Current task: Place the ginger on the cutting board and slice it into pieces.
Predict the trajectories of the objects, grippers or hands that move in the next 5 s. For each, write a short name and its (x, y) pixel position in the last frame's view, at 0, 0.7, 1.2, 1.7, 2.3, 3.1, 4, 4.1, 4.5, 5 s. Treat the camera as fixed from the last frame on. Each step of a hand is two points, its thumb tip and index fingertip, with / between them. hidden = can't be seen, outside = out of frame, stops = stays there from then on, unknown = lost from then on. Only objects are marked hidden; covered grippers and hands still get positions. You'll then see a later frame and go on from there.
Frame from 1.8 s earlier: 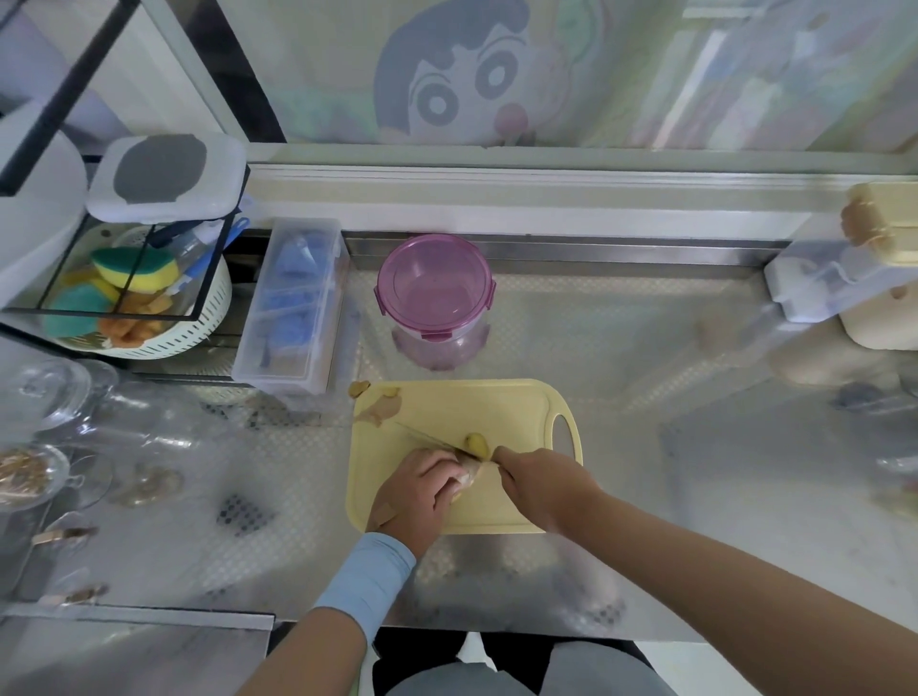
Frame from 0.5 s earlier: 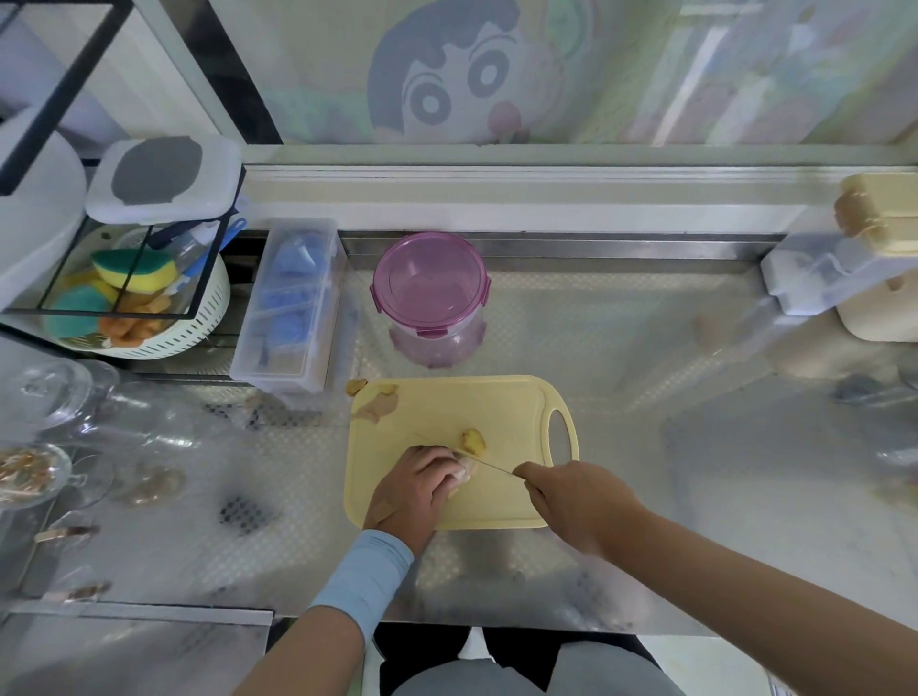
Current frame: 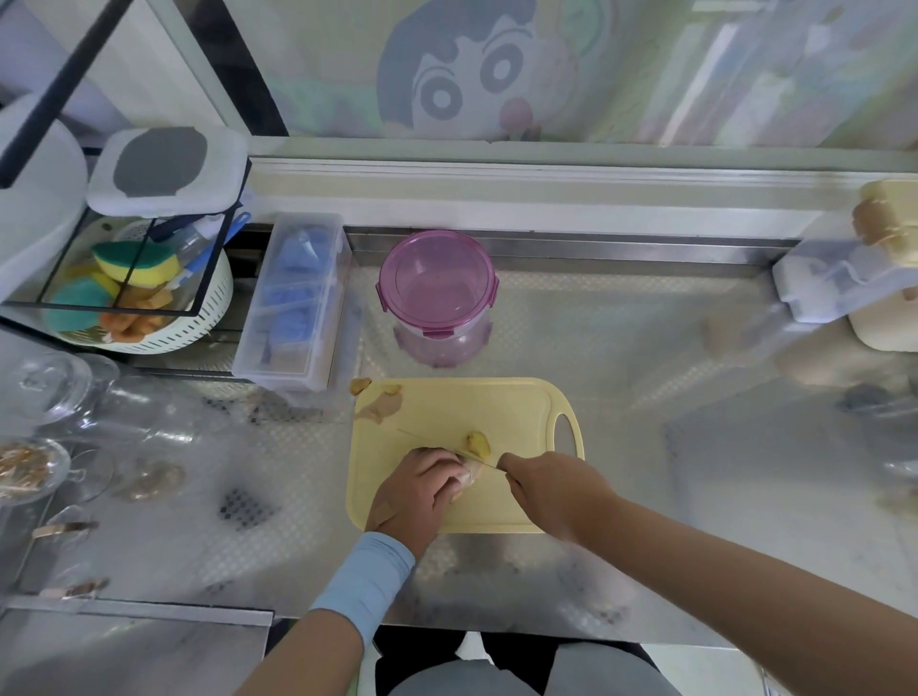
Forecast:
kitchen knife: (462, 453) (460, 459) (472, 463) (464, 455) (450, 444) (460, 461) (461, 459) (459, 458) (441, 449) (462, 464)
right hand: (516, 471)/(513, 471) (523, 484)/(515, 481) (535, 481)/(525, 476) (521, 475)/(520, 477) (500, 454)/(506, 465) (519, 482)/(507, 476) (517, 479)/(517, 480) (518, 479)/(518, 479) (493, 459)/(497, 463) (518, 482)/(513, 481)

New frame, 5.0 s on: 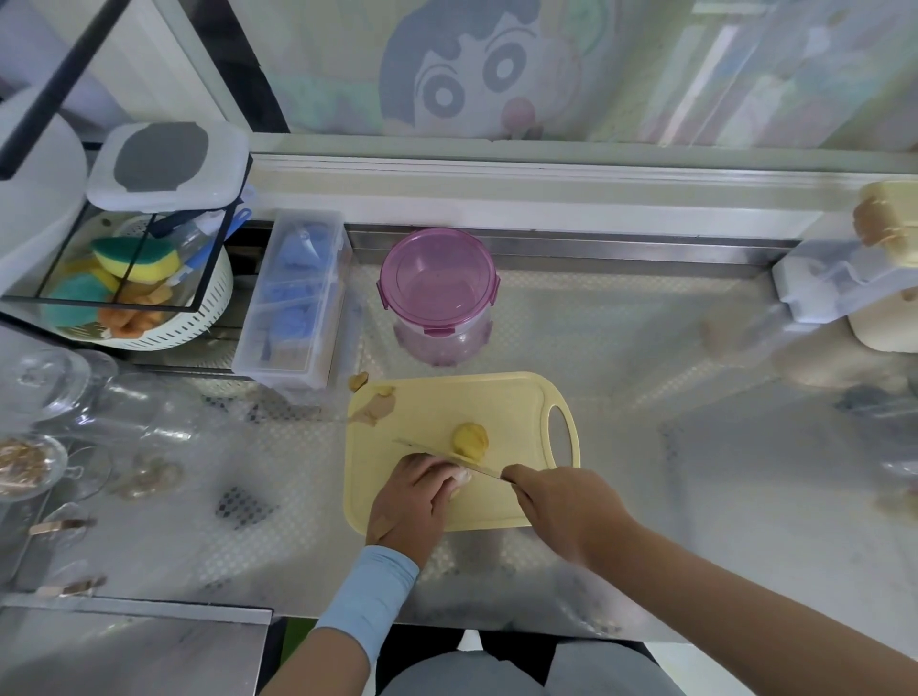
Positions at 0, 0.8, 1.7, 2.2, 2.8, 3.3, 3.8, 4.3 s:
kitchen knife: (462, 462) (469, 461) (453, 453) (445, 444) (456, 464) (457, 460) (458, 461) (452, 457)
right hand: (519, 480)/(513, 479) (524, 477)/(520, 476) (505, 469)/(512, 475) (491, 453)/(498, 462) (528, 486)/(506, 470) (541, 485)/(519, 477) (544, 487)/(520, 474) (531, 485)/(507, 468)

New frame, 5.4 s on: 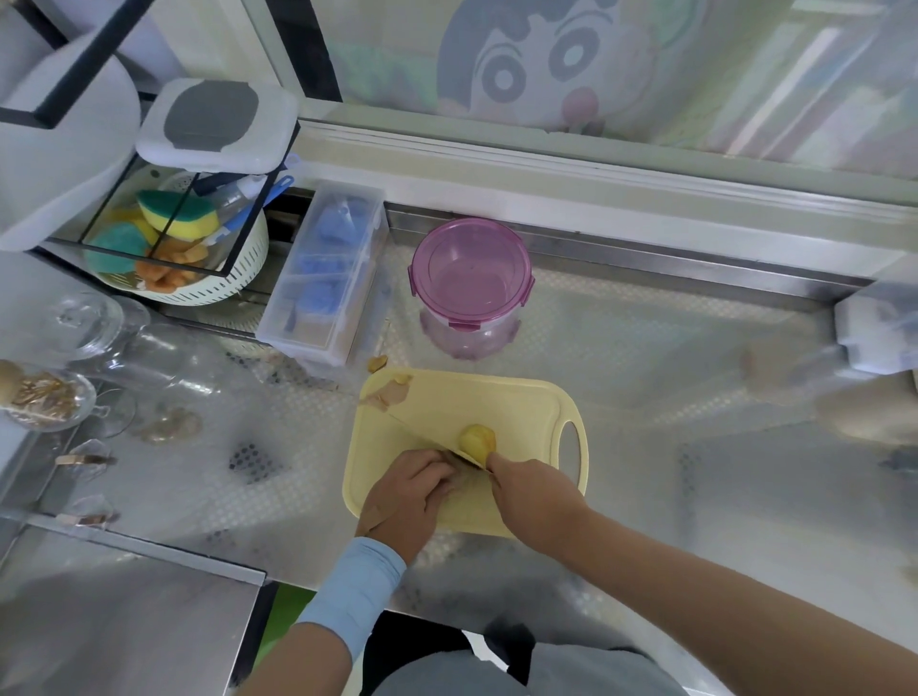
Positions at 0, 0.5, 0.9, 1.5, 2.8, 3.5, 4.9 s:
kitchen knife: (449, 449) (455, 436) (467, 432) (459, 466) (458, 460) (445, 449) (496, 439)
left hand: (449, 474)/(454, 476) (443, 478)/(453, 477) (446, 478)/(454, 476) (444, 480)/(451, 476) (446, 478)/(453, 476) (446, 479)/(453, 477) (401, 363)/(406, 362)
right hand: (503, 479)/(498, 476) (493, 453)/(490, 464) (500, 458)/(514, 487) (528, 494)/(502, 474) (523, 493)/(512, 490) (494, 476)/(491, 476) (545, 450)/(527, 442)

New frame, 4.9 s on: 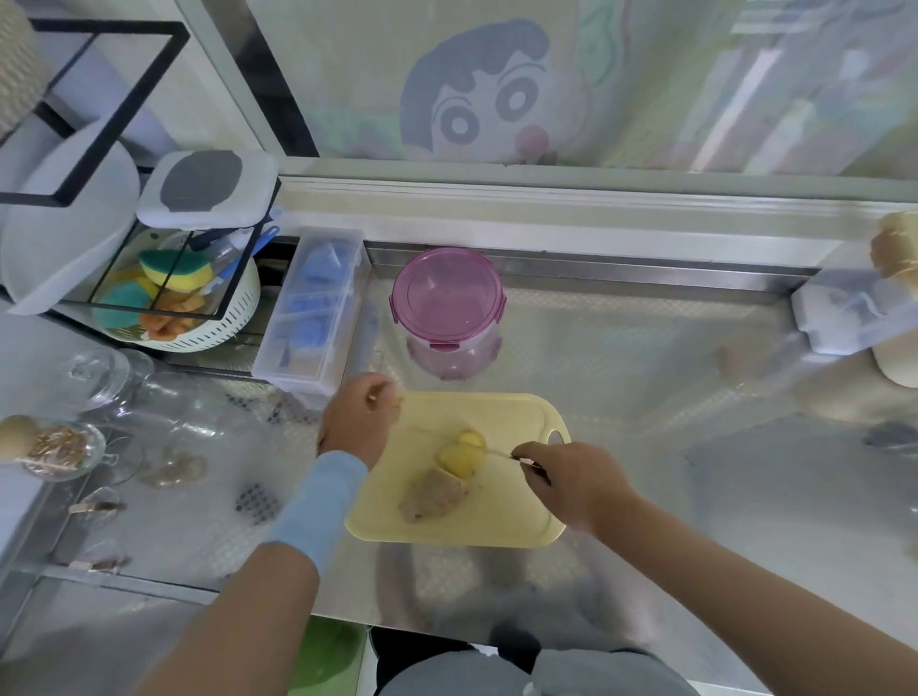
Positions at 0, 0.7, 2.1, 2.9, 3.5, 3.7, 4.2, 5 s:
kitchen knife: (482, 449) (435, 485) (438, 472) (443, 475) (438, 470) (437, 461) (457, 450) (434, 480)
left hand: (386, 385)/(391, 384) (440, 503)/(445, 500) stops
right hand: (528, 454)/(512, 449) (501, 504)/(478, 486) (504, 501)/(483, 492) (496, 502)/(490, 509) (485, 493)/(483, 503) (486, 490)/(488, 496) (487, 477)/(504, 502) (504, 517)/(476, 495)

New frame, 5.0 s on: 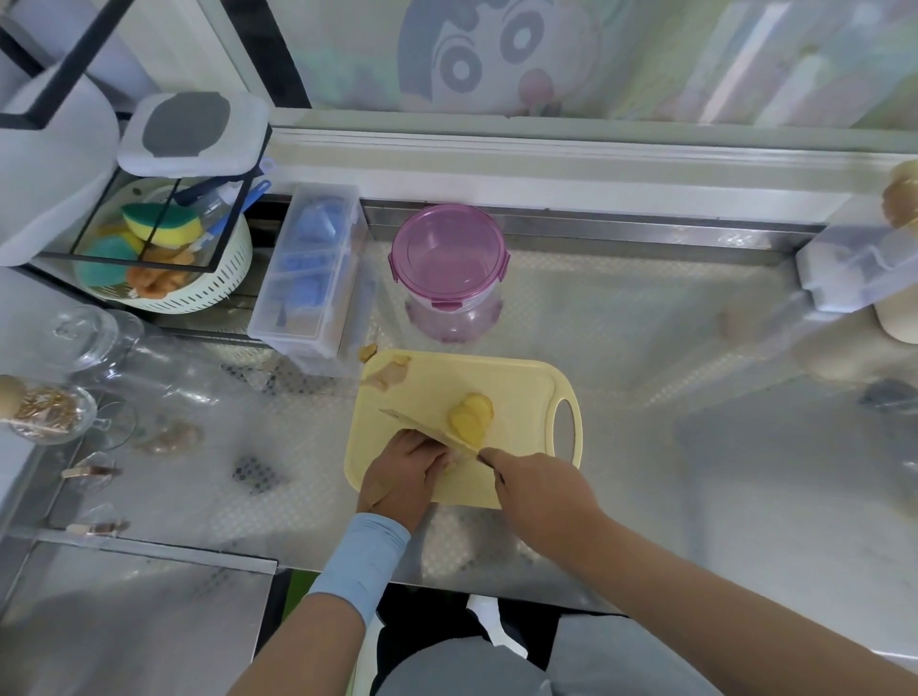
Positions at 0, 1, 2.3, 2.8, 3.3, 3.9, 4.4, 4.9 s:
right hand: (511, 471)/(482, 451) (511, 466)/(488, 457) (497, 458)/(497, 464) (511, 470)/(491, 453) (527, 484)/(497, 463) (525, 481)/(497, 465) (526, 479)/(499, 469) (503, 468)/(484, 460)

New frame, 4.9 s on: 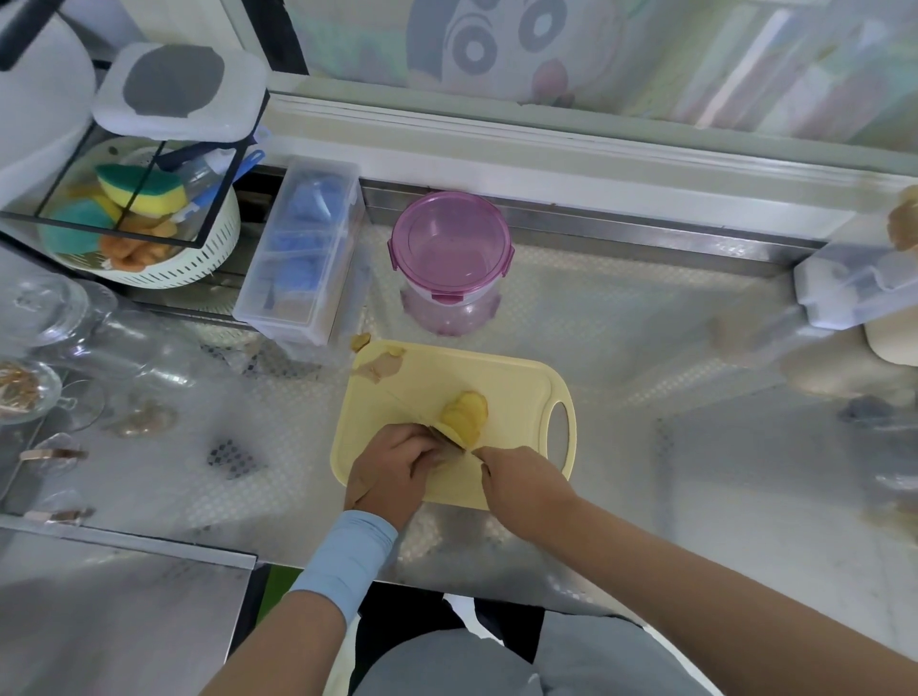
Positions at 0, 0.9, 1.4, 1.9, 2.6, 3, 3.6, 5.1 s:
right hand: (497, 470)/(476, 460) (490, 444)/(493, 469) (504, 469)/(486, 461) (515, 479)/(495, 473) (511, 476)/(490, 472) (506, 472)/(488, 470) (511, 478)/(494, 477) (482, 464)/(480, 465)

